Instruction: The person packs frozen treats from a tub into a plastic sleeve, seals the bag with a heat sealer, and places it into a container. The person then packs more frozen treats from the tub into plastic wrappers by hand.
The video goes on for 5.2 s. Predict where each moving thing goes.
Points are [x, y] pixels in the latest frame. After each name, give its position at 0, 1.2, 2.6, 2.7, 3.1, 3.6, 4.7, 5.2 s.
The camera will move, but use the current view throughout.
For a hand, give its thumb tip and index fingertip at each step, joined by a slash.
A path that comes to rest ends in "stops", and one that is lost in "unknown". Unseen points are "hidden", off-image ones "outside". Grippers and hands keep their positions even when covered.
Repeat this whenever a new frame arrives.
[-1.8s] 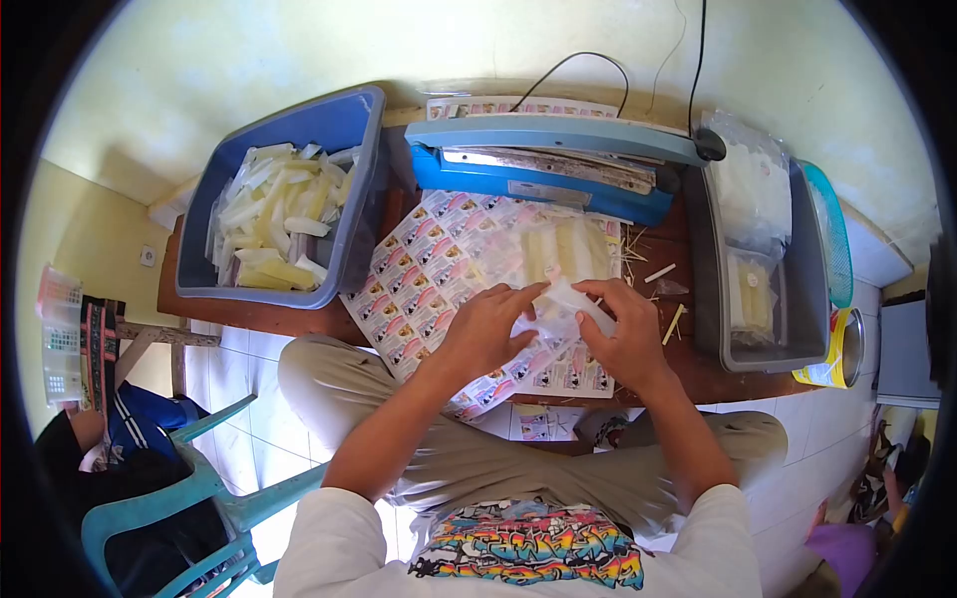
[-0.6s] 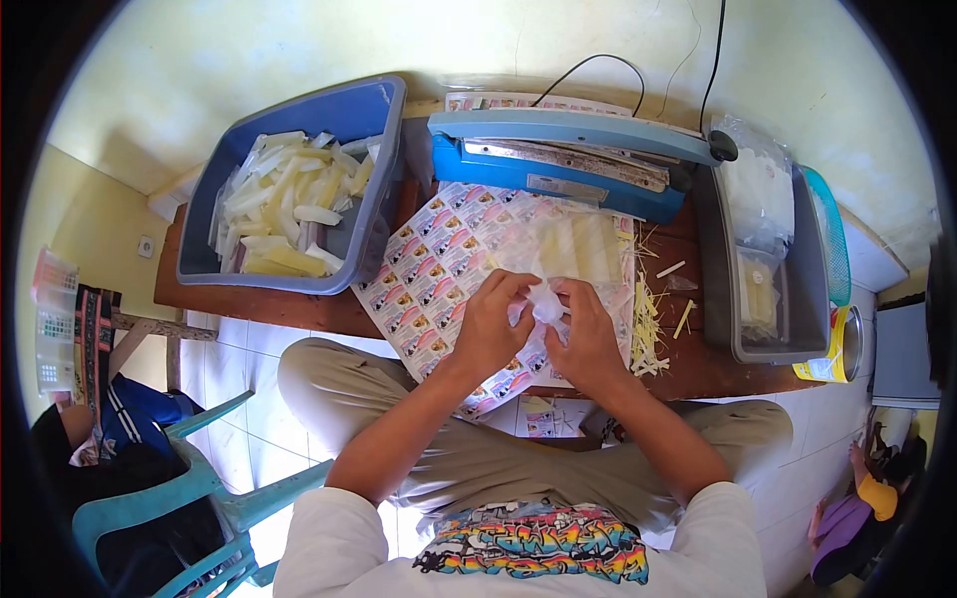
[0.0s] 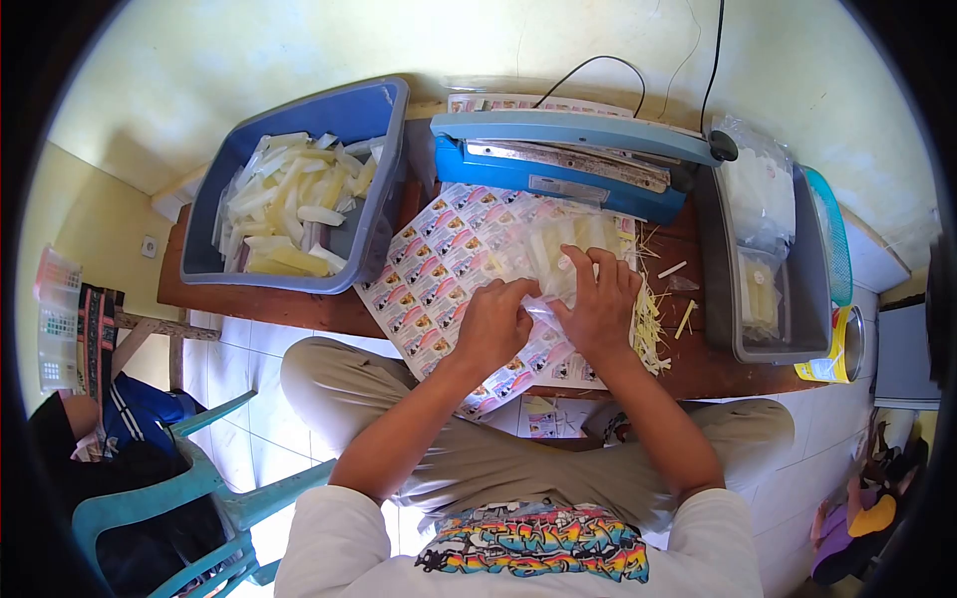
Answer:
white ice stick: hidden hidden [309, 215] [305, 212] [287, 190] [290, 153] [594, 316] [547, 313]
left hand: [520, 312]/[533, 287] [285, 202]/[293, 185] [267, 227]/[273, 202] [273, 220]/[272, 193] [283, 195]/[274, 185] [283, 161]/[293, 153] [540, 298]/[536, 289] [530, 307]/[533, 284]
right hand: [554, 301]/[568, 252] [319, 191]/[307, 156] [283, 213]/[292, 187] [279, 202]/[287, 179] [268, 169]/[278, 147] [285, 169]/[283, 138] [592, 330]/[594, 306] [538, 331]/[544, 294]

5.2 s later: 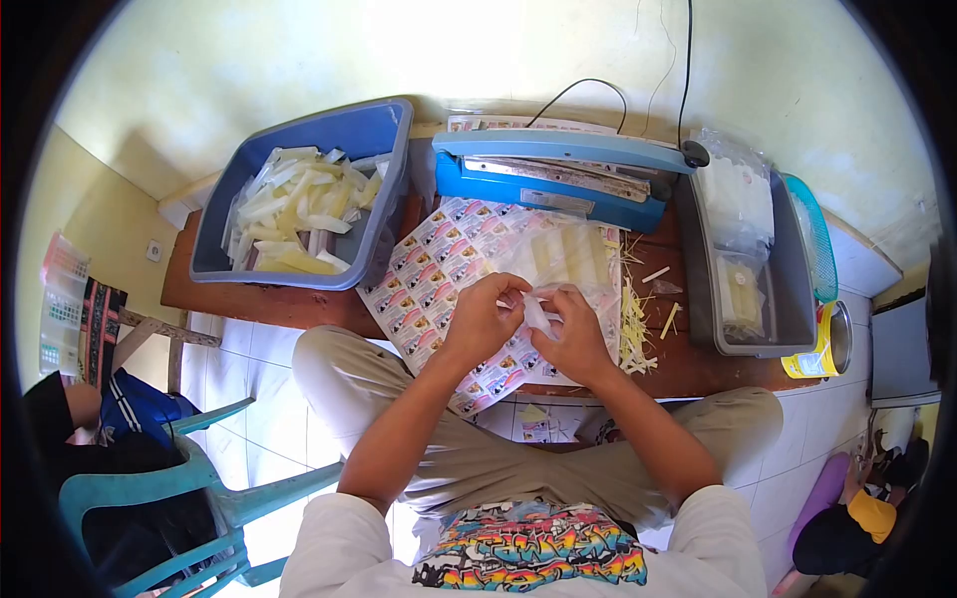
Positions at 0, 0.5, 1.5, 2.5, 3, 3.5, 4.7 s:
white ice stick: [537, 312] [519, 272] hidden hidden hidden hidden hidden
left hand: [521, 307]/[524, 286] [525, 323]/[529, 298] [532, 308]/[535, 287] [551, 293]/[535, 277] [535, 310]/[537, 288] [518, 317]/[523, 292] [507, 308]/[516, 298]
right hand: [529, 329]/[534, 295] [535, 314]/[547, 302] [604, 288]/[605, 271] [577, 290]/[596, 273] [614, 296]/[617, 275] [618, 313]/[626, 292] [624, 290]/[630, 282]

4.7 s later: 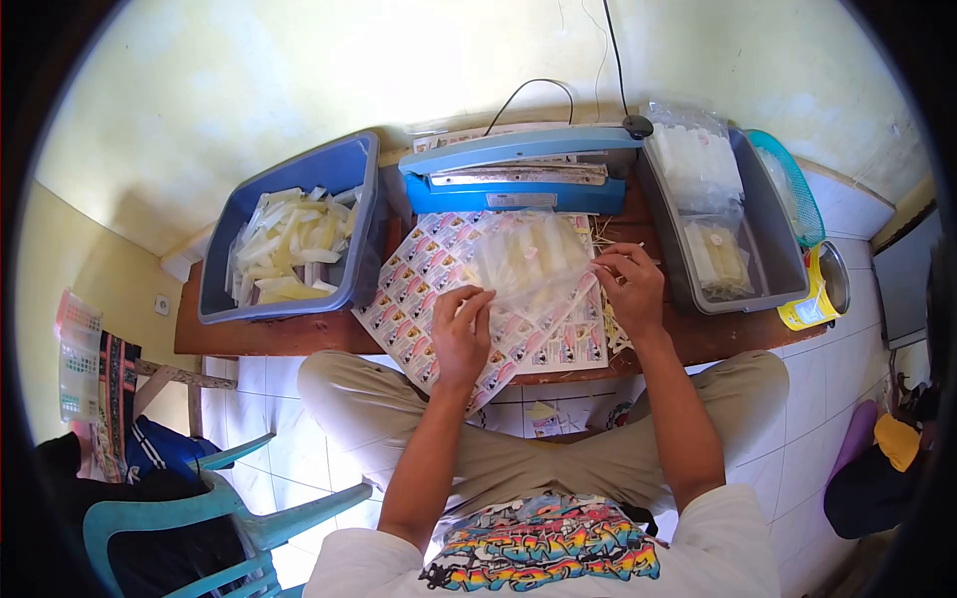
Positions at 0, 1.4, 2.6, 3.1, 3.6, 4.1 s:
clear plastic bag of ice sticks: [531, 259] [522, 194] [526, 202] [528, 204] stops
left hand: [486, 305]/[491, 293] [453, 168]/[461, 170] [500, 210]/[485, 174] [503, 210]/[478, 173] [501, 211]/[488, 179] [502, 208]/[493, 172]
right hand: [595, 269]/[599, 260] [580, 158]/[577, 157] [565, 212]/[564, 169] [572, 210]/[572, 167] [598, 160]/[594, 127] [629, 119]/[630, 94]

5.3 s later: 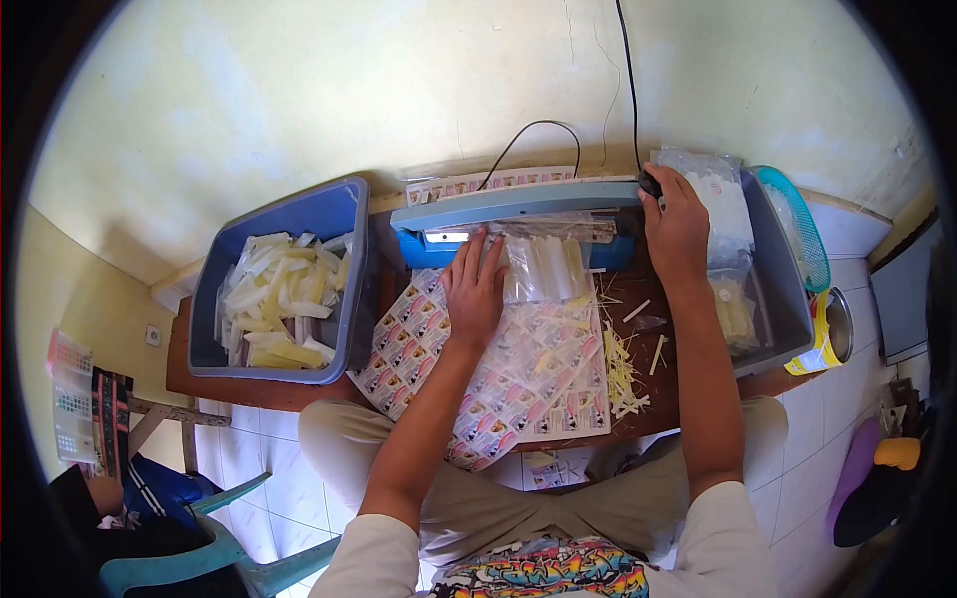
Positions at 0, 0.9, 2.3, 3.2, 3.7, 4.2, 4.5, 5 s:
left hand: [504, 271]/[499, 239] [502, 271]/[495, 241] [525, 288]/[513, 248] [519, 293]/[515, 249] [516, 294]/[515, 249] [495, 276]/[480, 245] [492, 268]/[468, 249] [494, 276]/[482, 256]
right hand: [646, 192]/[650, 166] [627, 240]/[644, 191] [623, 252]/[644, 194] [624, 257]/[642, 194] [624, 239]/[640, 182] [593, 265]/[605, 247] [567, 279]/[583, 265] [568, 291]/[582, 279]

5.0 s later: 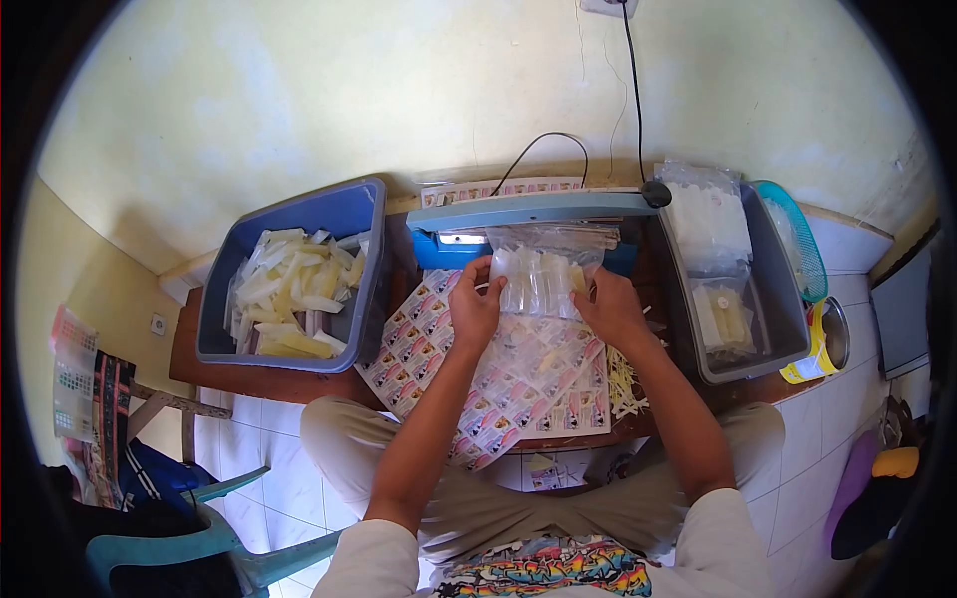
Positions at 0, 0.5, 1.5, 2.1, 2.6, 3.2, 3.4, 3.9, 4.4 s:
clear plastic bag of ice sticks: [541, 277] [577, 279] [719, 244] [744, 272] [733, 300] [738, 315] [734, 316] [722, 317] [724, 321]
left hand: [503, 277]/[492, 258] [536, 291]/[518, 269] [706, 249]/[698, 221] [727, 274]/[730, 250] [724, 296]/[723, 258] [711, 298]/[723, 299] [705, 306]/[716, 307] [721, 351]/[711, 340] [707, 322]/[712, 302]
right hand: [573, 294]/[586, 283] [621, 296]/[634, 285] [760, 258]/[761, 249] [772, 280]/[775, 274] [762, 298]/[767, 290] [772, 299]/[777, 291] [770, 305]/[773, 299] [757, 329]/[756, 326] [759, 320]/[757, 298]

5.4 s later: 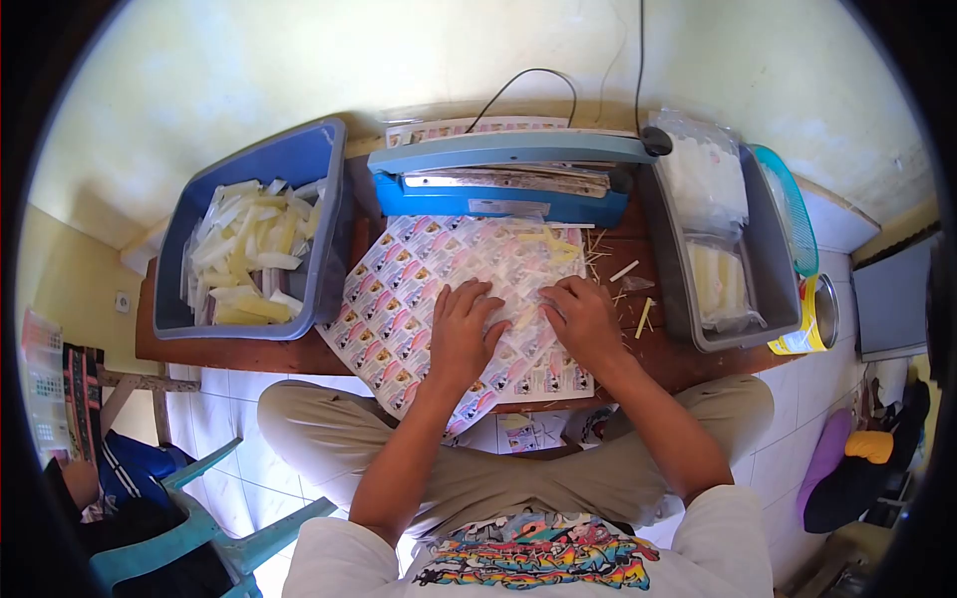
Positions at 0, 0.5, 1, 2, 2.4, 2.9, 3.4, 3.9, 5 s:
empty clear plastic bag: [520, 280] [526, 282] [521, 277] [528, 282] [528, 285] [523, 325] [527, 302] [522, 291] [531, 310]
left hand: [503, 324]/[499, 305] [503, 305]/[502, 298] [505, 318]/[501, 314] [493, 322]/[495, 315] [478, 319]/[480, 322] [503, 351]/[515, 330] [492, 327]/[499, 308] [471, 297]/[436, 258] [520, 367]/[518, 330]
right hand: [546, 308]/[545, 294] [549, 304]/[552, 297] [568, 294]/[571, 289] [558, 313]/[556, 287] [564, 320]/[570, 312] [554, 345]/[560, 332] [566, 326]/[558, 308] [585, 289]/[578, 274] [565, 315]/[571, 289]

